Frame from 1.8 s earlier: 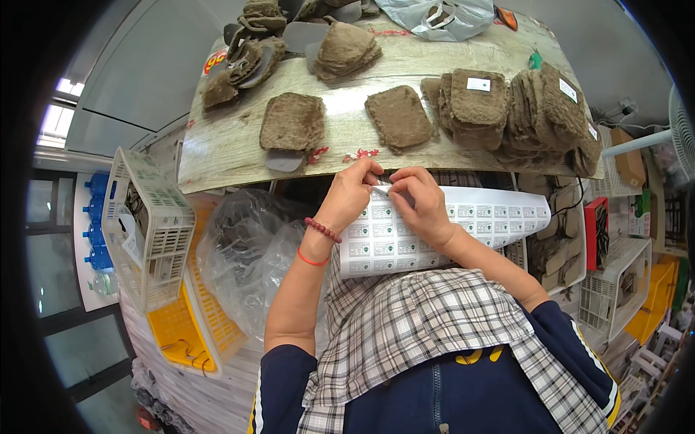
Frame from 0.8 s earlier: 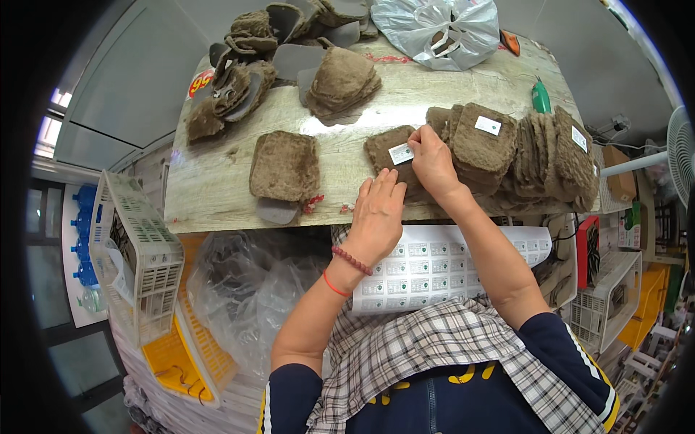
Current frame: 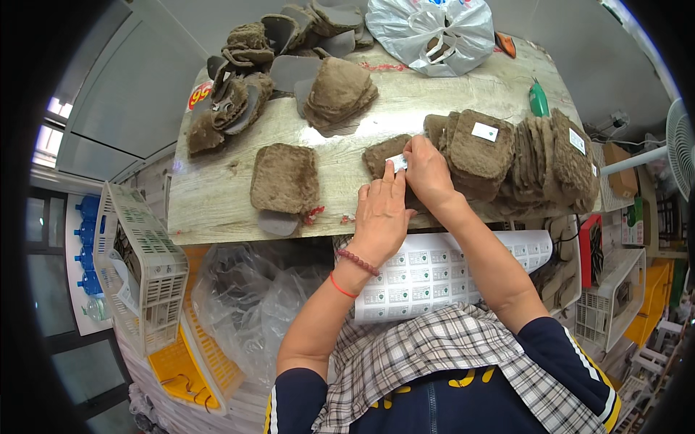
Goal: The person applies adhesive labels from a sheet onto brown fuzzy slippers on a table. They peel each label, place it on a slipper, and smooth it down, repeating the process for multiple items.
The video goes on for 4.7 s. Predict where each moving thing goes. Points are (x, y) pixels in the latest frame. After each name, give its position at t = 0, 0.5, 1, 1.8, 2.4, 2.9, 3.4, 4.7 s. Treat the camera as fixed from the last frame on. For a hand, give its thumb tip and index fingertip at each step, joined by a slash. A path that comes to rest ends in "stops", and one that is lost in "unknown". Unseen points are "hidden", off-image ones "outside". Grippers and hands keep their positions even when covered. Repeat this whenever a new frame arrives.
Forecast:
small white label: (397, 163) (398, 163) (388, 174) (483, 141) stops
small white label: hidden hidden hidden hidden (362, 258) (362, 258) (420, 212) (384, 185)
brown fuzzy slipper piece: (391, 161) (391, 160) (388, 175) (482, 152) stops
brown fuzzy slipper piece: hidden hidden hidden (401, 172) (401, 172) (401, 172) (399, 166) (384, 193)
left hand: (408, 212)/(402, 174) (411, 216)/(401, 175) (392, 232)/(385, 192) (355, 263)/(357, 245) (352, 259)/(354, 242) (349, 255)/(353, 241) (395, 207)/(407, 186) (362, 230)/(380, 215)
right hand: (408, 157)/(410, 152) (408, 154)/(415, 133) (390, 156)/(405, 148) (395, 237)/(394, 231) (375, 252)/(379, 247) (377, 259)/(379, 257) (435, 208)/(434, 207) (392, 174)/(396, 174)

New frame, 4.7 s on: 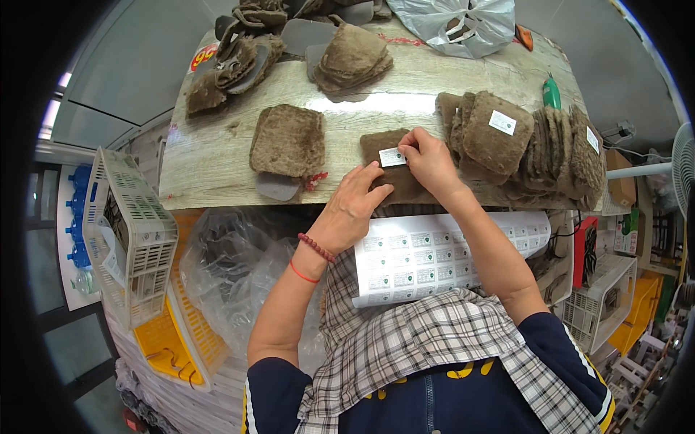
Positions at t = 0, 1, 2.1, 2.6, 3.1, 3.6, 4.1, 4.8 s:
white label sheet: (447, 256) (447, 256) (447, 256) (447, 256) (447, 256) (447, 256) (465, 227) (454, 225)
small white label: (392, 157) (388, 157) (388, 156) (441, 121) (524, 116) stops
brown fuzzy slipper piece: (393, 165) (390, 161) (389, 159) (438, 131) (517, 127) stops
stack of unlabeled brown fuzzy pieces: (288, 142) (288, 142) (288, 142) (292, 140) (341, 142) (360, 134) stops
bunch of labeled brown fuzzy pieces: (584, 150) (584, 150) (584, 150) (584, 150) (584, 150) (584, 150) (584, 150) (544, 255)
left hand: (366, 201)/(386, 187) (376, 199)/(389, 184) (383, 211)/(390, 167) (289, 149)/(268, 125) (322, 148)/(322, 97) (456, 206)/(470, 191) (421, 268)/(433, 238) (423, 278)/(430, 245)
right hand: (401, 147)/(405, 147) (395, 151)/(404, 146) (395, 152)/(415, 140) (457, 112)/(479, 98) (420, 148)/(431, 116) (554, 247)/(550, 251) (464, 304)/(472, 296) (458, 296)/(461, 286)

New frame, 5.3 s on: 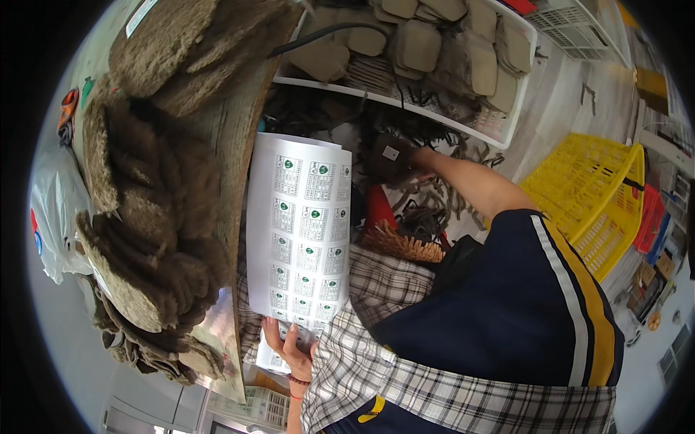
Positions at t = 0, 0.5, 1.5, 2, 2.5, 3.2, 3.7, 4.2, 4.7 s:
white label sheet: (302, 241) (307, 242) (307, 241) (301, 240) (297, 248) (305, 272) stops
small white label: (108, 270) (108, 270) (108, 270) (108, 270) (108, 270) (108, 270) (108, 270) (83, 257) (76, 246)
small white label: (139, 337) (139, 337) (139, 337) (139, 337) (139, 337) (137, 323) (117, 264) (112, 263) (101, 258)
brown fuzzy slipper piece: (117, 277) (117, 277) (117, 277) (117, 277) (117, 277) (117, 277) (117, 277) (98, 261) (90, 245)
brown fuzzy slipper piece: (152, 331) (152, 331) (152, 331) (152, 331) (152, 331) (147, 318) (130, 264) (123, 262) (112, 259)
bunch of labeled brown fuzzy pieces: (393, 158) (381, 156) (378, 158) (435, 215) (491, 432) (115, 117) (116, 105) (128, 79) (125, 61)
stack of labeled brown fuzzy pieces: (170, 314) (170, 314) (170, 314) (170, 314) (170, 314) (157, 302) (142, 256) (134, 258) (125, 251)
stack of labeled brown fuzzy pieces: (157, 271) (157, 271) (157, 271) (157, 271) (157, 271) (157, 271) (157, 271) (126, 254) (114, 244)
stack of labeled brown fuzzy pieces: (141, 163) (141, 163) (141, 163) (141, 163) (141, 163) (141, 163) (141, 163) (137, 111) (140, 107)
stack of labeled brown fuzzy pieces: (190, 49) (190, 49) (190, 49) (190, 49) (190, 49) (190, 49) (190, 49) (195, 11) (173, 10)
left hand: (318, 340)/(292, 326) (318, 339)/(295, 326) (322, 333)/(298, 325) (317, 325)/(294, 311) (309, 331)/(289, 316) (218, 296)/(139, 318) (193, 229)/(112, 236) (185, 231)/(112, 237) (167, 228)/(98, 233)
right hand: (406, 171)/(409, 169) (406, 152)/(432, 143) (389, 166)/(417, 146) (441, 150)/(435, 117) (515, 150)/(496, 100) (118, 104)/(95, 98) unknown

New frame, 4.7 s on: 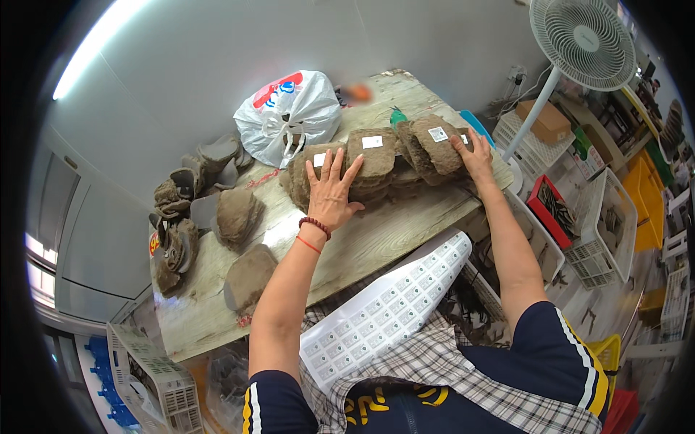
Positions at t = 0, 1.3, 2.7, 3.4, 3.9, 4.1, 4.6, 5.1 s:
stack of unlabeled brown fuzzy pieces: (250, 278) (255, 276) (263, 264) (272, 269) (297, 237) (330, 228) (292, 255) (291, 259)
stack of labeled brown fuzzy pieces: (413, 161) (401, 185) stops
stack of labeled brown fuzzy pieces: (465, 154) (461, 174) stops
left hand: (360, 207)/(361, 157) (264, 295)/(239, 289) (241, 285)/(239, 277) (249, 276)/(239, 275) (250, 273)/(242, 272) (289, 282)/(292, 276) (264, 290)/(264, 278) (290, 266)/(274, 255)
right hand: (451, 139)/(470, 129) (268, 263)/(259, 243) (267, 257)/(265, 244) (280, 264)/(281, 244) (306, 227)/(310, 216) (339, 221)/(337, 213) (302, 241)/(301, 234) (297, 252)/(307, 222)

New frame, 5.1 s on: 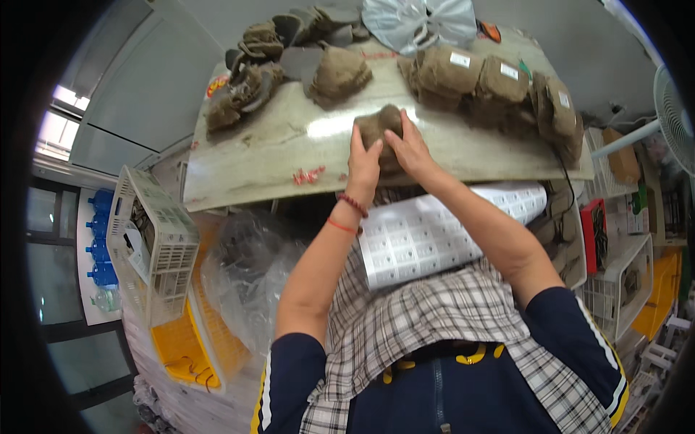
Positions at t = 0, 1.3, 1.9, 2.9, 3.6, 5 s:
white label sheet: (445, 232) (427, 235) (409, 243) (418, 252) (415, 263) (414, 258)
stack of unlabeled brown fuzzy pieces: (380, 136) (395, 143) stops
left hand: (379, 140)/(360, 126) (305, 244)/(300, 221) (291, 244)/(290, 228) (274, 248)/(275, 248) (280, 255)/(281, 257) (411, 250)/(407, 241)
right hand: (388, 132)/(407, 110) (530, 226)/(529, 194) (514, 224)/(513, 206) (517, 254)/(517, 226) (513, 246)/(513, 231) (504, 232)/(503, 220)

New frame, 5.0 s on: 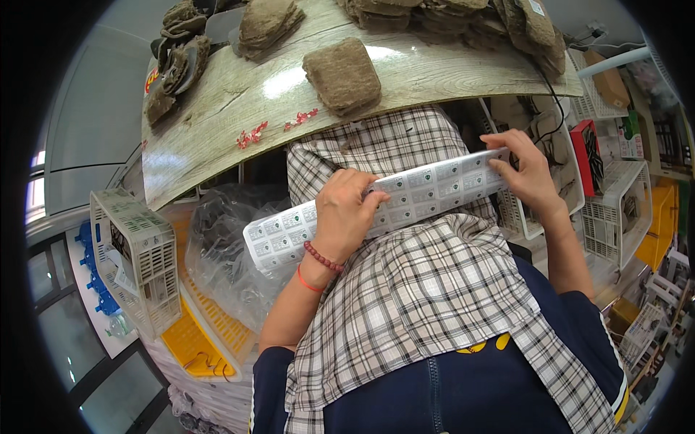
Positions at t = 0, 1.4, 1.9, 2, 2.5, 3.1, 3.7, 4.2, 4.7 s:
white label sheet: (389, 203) (384, 205) (373, 210) (373, 211) (372, 209) (384, 202) (388, 203) (417, 181) (393, 188)
left hand: (382, 194)/(376, 186) (352, 189)/(349, 185) (329, 201)/(325, 193) (331, 200)/(327, 192) (308, 207)/(306, 200) (278, 214)/(278, 201) (281, 218)/(282, 214) (312, 203)/(311, 194) (274, 215)/(274, 212)
right hand: (492, 161)/(489, 147) (409, 178)/(416, 170) (375, 186)/(380, 180) (365, 191)/(369, 184) (344, 192)/(349, 186) (336, 189)/(342, 186) (336, 195)/(340, 191) (334, 197)/(342, 190) (479, 152)/(477, 137)

